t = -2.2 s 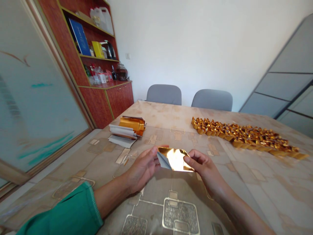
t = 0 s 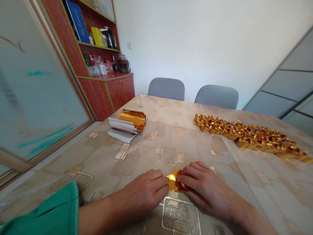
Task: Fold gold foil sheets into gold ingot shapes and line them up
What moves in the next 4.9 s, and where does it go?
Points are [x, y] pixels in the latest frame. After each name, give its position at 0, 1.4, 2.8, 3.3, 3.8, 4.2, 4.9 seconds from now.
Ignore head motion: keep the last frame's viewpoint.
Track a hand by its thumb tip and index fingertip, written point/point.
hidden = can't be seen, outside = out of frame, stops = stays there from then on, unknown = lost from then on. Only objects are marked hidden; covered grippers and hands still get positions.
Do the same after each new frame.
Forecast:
gold foil sheet: [175, 181] [177, 176] [176, 179] [178, 176] [175, 175] [176, 176] [182, 168]
left hand: [167, 194]/[171, 193] [170, 212]/[176, 190] [169, 213]/[178, 190] [168, 216]/[179, 189] [176, 178]/[175, 172] [175, 179]/[172, 175] [175, 168]/[174, 173]
right hand: [183, 189]/[180, 189] [180, 173]/[180, 174] [178, 171]/[180, 170] [176, 177]/[180, 171] [179, 172]/[180, 171] [178, 172]/[184, 172] [187, 166]/[186, 169]

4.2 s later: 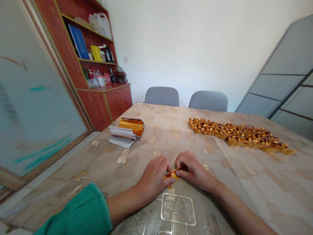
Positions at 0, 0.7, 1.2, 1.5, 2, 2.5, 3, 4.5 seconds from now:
gold foil sheet: [173, 174] [177, 166] [173, 163] [174, 168] [175, 164] [174, 162] [178, 163] [170, 160]
left hand: [172, 178]/[170, 174] [171, 167]/[170, 171] [170, 161]/[168, 165] [173, 167]/[173, 165] [173, 180]/[174, 173] [174, 176]/[175, 171] [174, 178]/[178, 176] [171, 160]/[170, 155]
right hand: [175, 171]/[179, 170] [181, 163]/[181, 167] [179, 161]/[176, 164] [178, 165]/[178, 168] [176, 164]/[178, 164] [181, 157]/[177, 153] [181, 162]/[178, 159] [172, 167]/[178, 170]

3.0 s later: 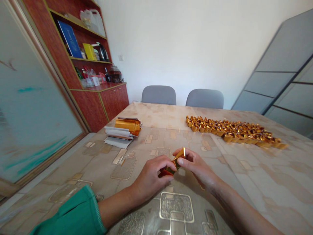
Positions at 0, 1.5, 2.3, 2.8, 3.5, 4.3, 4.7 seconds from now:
gold foil sheet: [176, 162] [168, 159] [167, 164] [165, 155] stops
left hand: [172, 177]/[176, 175] [169, 159]/[168, 154] [167, 159]/[163, 157] [168, 159]/[162, 158] [169, 161]/[165, 158] stops
right hand: [178, 160]/[175, 158] [169, 166]/[176, 169] [171, 174]/[163, 170] [172, 169]/[166, 170] [172, 159]/[176, 164] [170, 163]/[171, 167] [171, 163]/[170, 167]

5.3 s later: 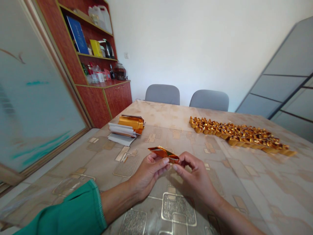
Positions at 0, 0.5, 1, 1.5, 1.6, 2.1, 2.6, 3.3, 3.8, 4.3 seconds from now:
gold foil sheet: [165, 154] [165, 155] [166, 155] [166, 155] [167, 156] [169, 155] [173, 157] [170, 168] [172, 163] [172, 156]
left hand: [170, 158]/[168, 153] [171, 160]/[169, 154] [172, 161]/[170, 156] [173, 162]/[171, 158] [173, 162]/[170, 159] [173, 160]/[162, 161] [171, 164]/[176, 161] [169, 161]/[167, 160] stops
right hand: [173, 164]/[177, 169] [175, 164]/[179, 171] [175, 161]/[179, 172] [175, 163]/[177, 173] [171, 166]/[173, 172] [173, 164]/[174, 171] [178, 160]/[178, 171] [176, 172]/[168, 170] [176, 176]/[170, 174] [176, 162]/[177, 166]

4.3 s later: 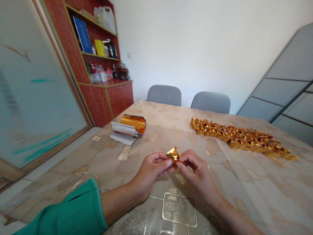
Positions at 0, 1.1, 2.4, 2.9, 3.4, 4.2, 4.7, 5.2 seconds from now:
left hand: [176, 161]/[169, 162] [178, 166]/[172, 168] [174, 163]/[170, 163] [174, 162]/[169, 164] [174, 161]/[170, 164] [174, 162]/[173, 161] stops
right hand: [178, 163]/[179, 167] [178, 163]/[180, 169] [177, 163]/[179, 168] [175, 167]/[173, 168] [175, 168]/[173, 168] [176, 166]/[177, 173] [179, 164]/[179, 164] [178, 164]/[176, 164]

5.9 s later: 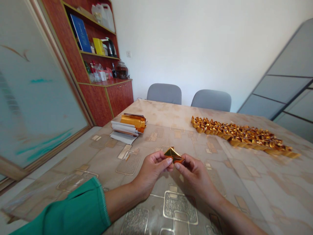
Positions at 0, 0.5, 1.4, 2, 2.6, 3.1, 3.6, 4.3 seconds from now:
gold foil sheet: [173, 155] [173, 155] [174, 155] [176, 160] [172, 153] [177, 156] [178, 167] [171, 153]
left hand: [174, 159]/[170, 160] [174, 158]/[169, 161] [174, 157]/[170, 157] [174, 157]/[168, 156] [171, 155]/[165, 155] [174, 159]/[170, 156] [175, 168]/[175, 170] [168, 151]/[165, 154]
right hand: [174, 164]/[175, 168] [174, 163]/[174, 168] [178, 160]/[181, 166] [179, 164]/[180, 169] [178, 161]/[180, 160] [180, 159]/[183, 155] [181, 162]/[180, 157] [180, 162]/[179, 163]

